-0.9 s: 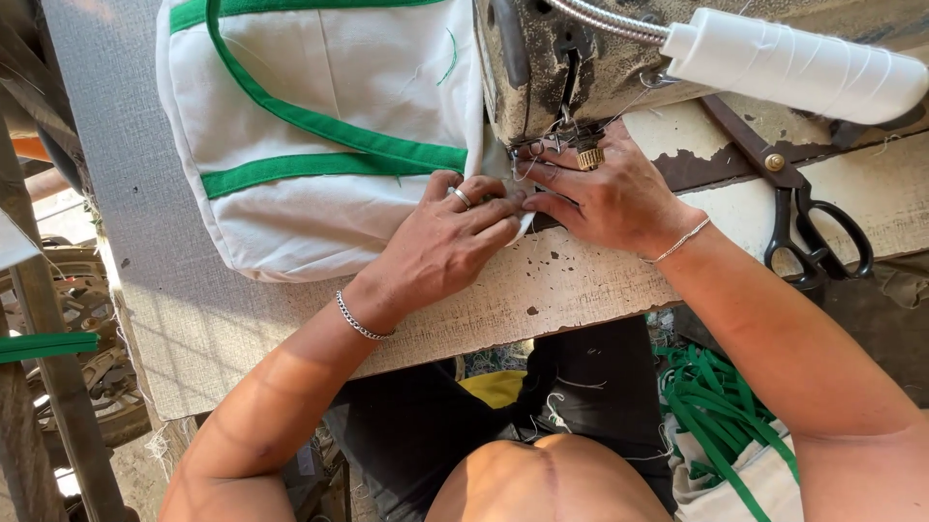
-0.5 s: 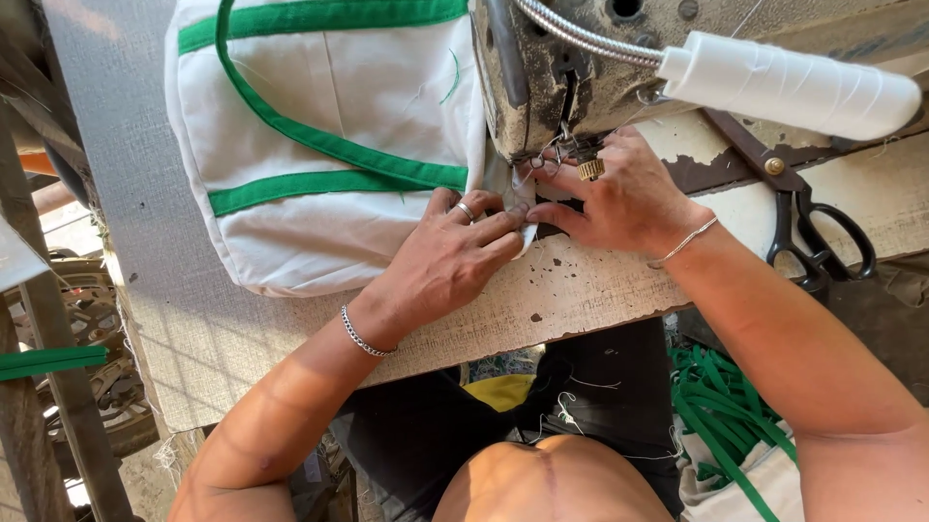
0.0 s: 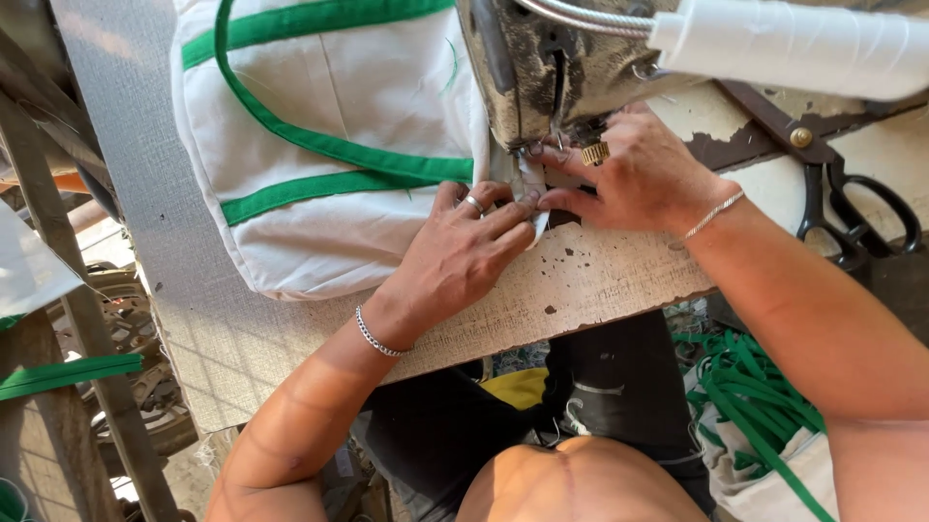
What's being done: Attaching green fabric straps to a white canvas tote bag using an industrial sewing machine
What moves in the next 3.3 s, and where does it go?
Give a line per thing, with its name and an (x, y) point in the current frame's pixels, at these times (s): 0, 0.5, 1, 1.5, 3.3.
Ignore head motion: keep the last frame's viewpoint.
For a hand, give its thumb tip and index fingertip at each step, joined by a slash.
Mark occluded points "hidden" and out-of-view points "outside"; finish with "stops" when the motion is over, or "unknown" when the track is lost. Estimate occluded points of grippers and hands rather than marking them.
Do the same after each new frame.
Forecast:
white canvas tote bag with green straps: (341, 142) (339, 138) (326, 134) (339, 141) (319, 130)
left hand: (524, 236)/(527, 235) (524, 220)/(524, 221) (523, 215)/(528, 209) (530, 215)/(534, 210) (530, 210)/(529, 210)
right hand: (542, 202)/(545, 161) (540, 190)/(590, 161) (537, 181)/(608, 158) (850, 77)/outside unknown

